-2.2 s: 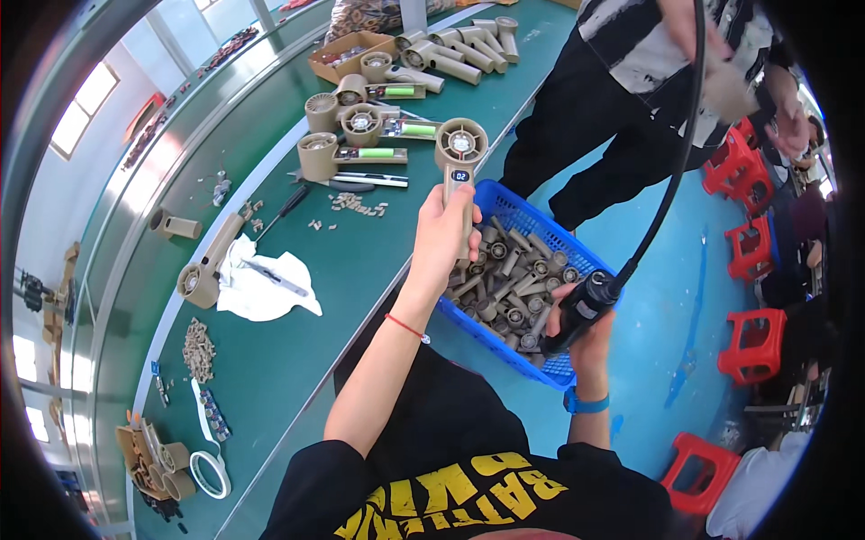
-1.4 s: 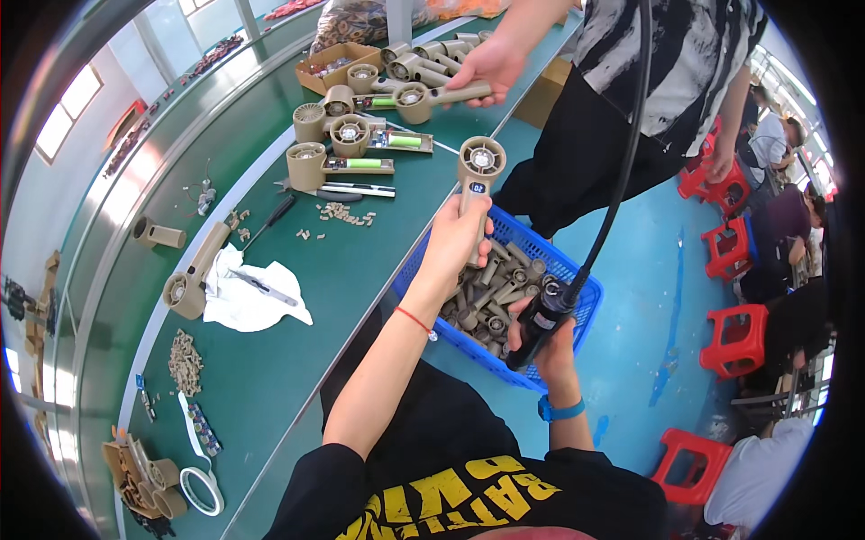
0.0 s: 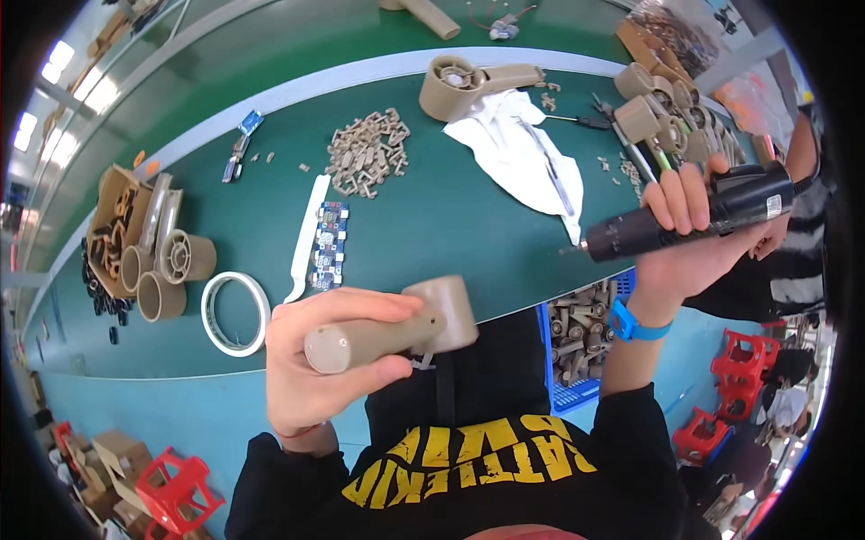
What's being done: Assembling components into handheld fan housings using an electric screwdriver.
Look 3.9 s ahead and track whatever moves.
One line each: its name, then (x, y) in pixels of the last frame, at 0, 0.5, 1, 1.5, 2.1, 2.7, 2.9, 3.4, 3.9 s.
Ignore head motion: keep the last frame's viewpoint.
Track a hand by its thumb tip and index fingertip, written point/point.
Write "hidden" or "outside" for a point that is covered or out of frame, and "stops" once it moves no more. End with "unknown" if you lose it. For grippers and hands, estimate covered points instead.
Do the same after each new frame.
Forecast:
beige handheld fan: (399, 331) (478, 387) (433, 328) (456, 261) (494, 259) (494, 259) (498, 257) stops
black electric screwdriver: (689, 216) (655, 159) (696, 139) (655, 226) (628, 218) (620, 215) (624, 210) (618, 208) (609, 221)
left hand: (410, 360)/(397, 320) (497, 415)/(501, 404) (365, 280)/(445, 286) (433, 253)/(369, 210) (481, 290)/(477, 248) stops
right hand: (765, 215)/(710, 162) (739, 196)/(658, 107) (783, 181)/(716, 91) (810, 214)/(733, 182) (795, 223)/(685, 173) (777, 241)/(685, 233) (760, 214)/(693, 223) (725, 242)/(694, 234) (708, 254)/(683, 227)

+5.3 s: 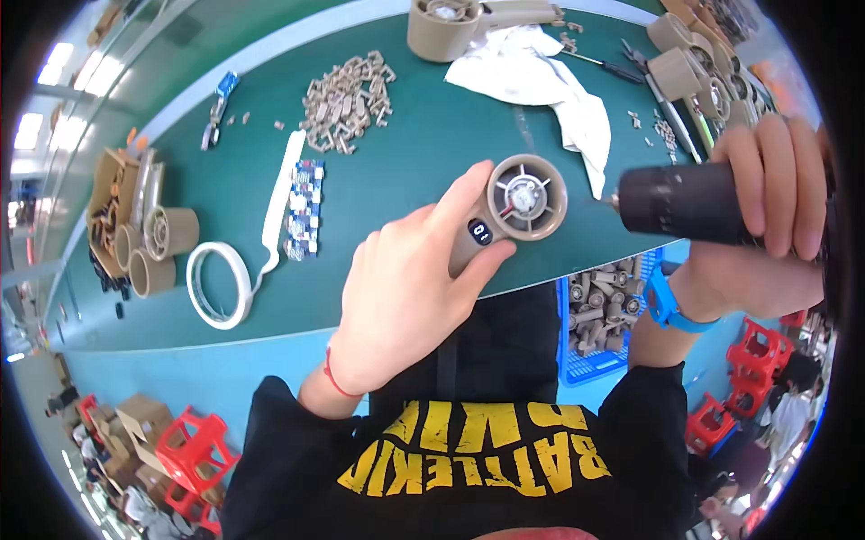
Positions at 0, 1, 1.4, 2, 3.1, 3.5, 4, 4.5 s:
beige handheld fan: (487, 227) (501, 228) (504, 226) (512, 221) stops
black electric screwdriver: (723, 205) (644, 181) (674, 177) (659, 183) (651, 172) (645, 166) (682, 144) (648, 150)

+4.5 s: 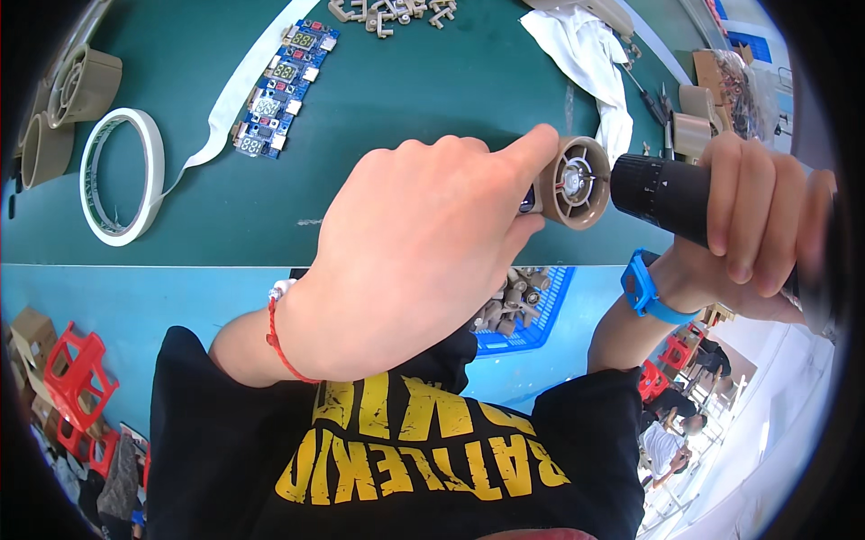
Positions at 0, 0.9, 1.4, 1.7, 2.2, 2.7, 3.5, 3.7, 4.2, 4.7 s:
beige handheld fan: (543, 194) (545, 196) (536, 190) (512, 179) hidden (467, 145) hidden hidden (508, 199) (521, 190)
black electric screwdriver: (716, 205) (718, 207) (726, 193) (766, 285) (729, 261) (742, 203) (678, 144) (682, 142) (710, 182) (725, 253)
left hand: (503, 221)/(528, 153) (507, 224)/(531, 152) (508, 218)/(531, 148) (474, 242)/(477, 109) unknown

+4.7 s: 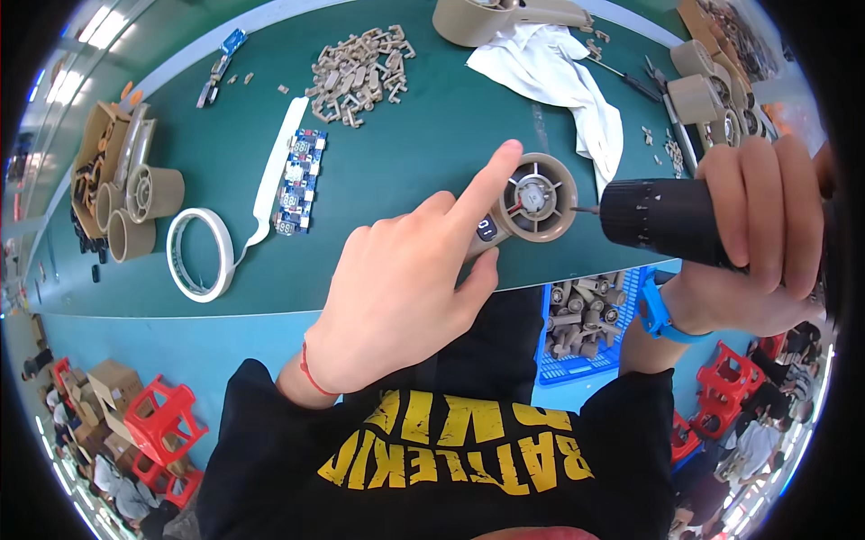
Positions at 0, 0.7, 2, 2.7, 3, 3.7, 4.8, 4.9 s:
beige handheld fan: (500, 220) (521, 220) (520, 213) stops
black electric screwdriver: (710, 223) (674, 199) (614, 202) (605, 202) (593, 200) (597, 201) (604, 198) (605, 199)
left hand: (465, 263)/(504, 153) (474, 266)/(512, 158) (471, 268)/(510, 168) (473, 264)/(507, 166) (474, 264)/(507, 166) (474, 264)/(508, 170) stops

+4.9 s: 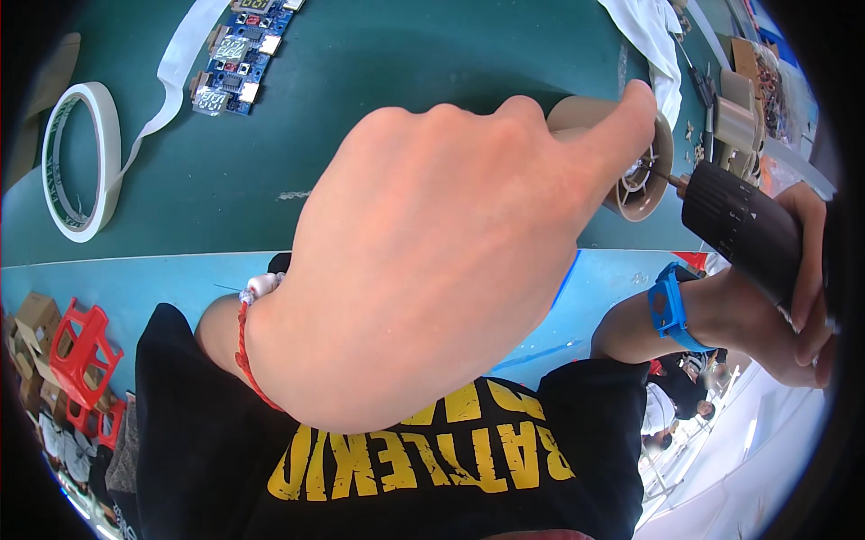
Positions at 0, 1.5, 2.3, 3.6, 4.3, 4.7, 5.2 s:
beige handheld fan: (608, 167) (609, 169) (604, 172) (553, 162) (543, 158) (541, 158) (531, 150)
left hand: (509, 206)/(597, 107) (517, 207)/(596, 109) (519, 210)/(592, 114) (509, 201)/(606, 85) (504, 202)/(592, 78) (500, 201)/(591, 75) (491, 182)/(593, 67)

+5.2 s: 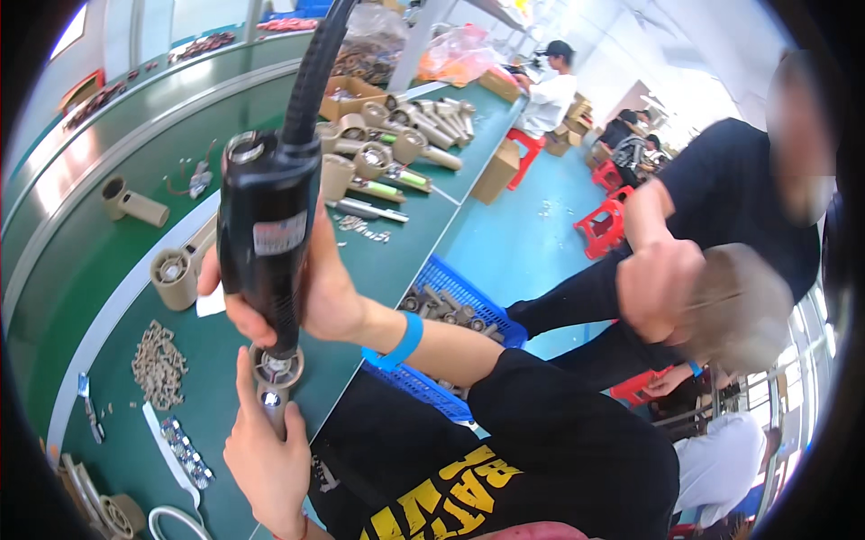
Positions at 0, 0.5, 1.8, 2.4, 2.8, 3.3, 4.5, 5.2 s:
beige handheld fan: (273, 396) (275, 390) (269, 398) (248, 380) (237, 373) (245, 373) (240, 383) (237, 388)
black electric screwdriver: (270, 236) (306, 244) (270, 223) (277, 248) (252, 262) (299, 263) (331, 272) (331, 272)
beige handheld fan: (723, 308) (723, 308) (723, 308) (723, 308) (723, 308) (319, 212) (494, 229) (667, 299)
left hand: (286, 415)/(240, 353) (287, 412)/(241, 348) (284, 417)/(236, 359) (271, 393)/(207, 358) (274, 382)/(204, 367) (278, 382)/(208, 362) (268, 389)/(206, 365) (263, 396)/(198, 375)
right hand: (338, 177)/(199, 278) (370, 197)/(230, 289) (337, 178)/(207, 273) (298, 202)/(256, 246) (260, 293)/(266, 234) (332, 257)/(310, 218) (515, 221)/(467, 197) (652, 322)/(643, 292)

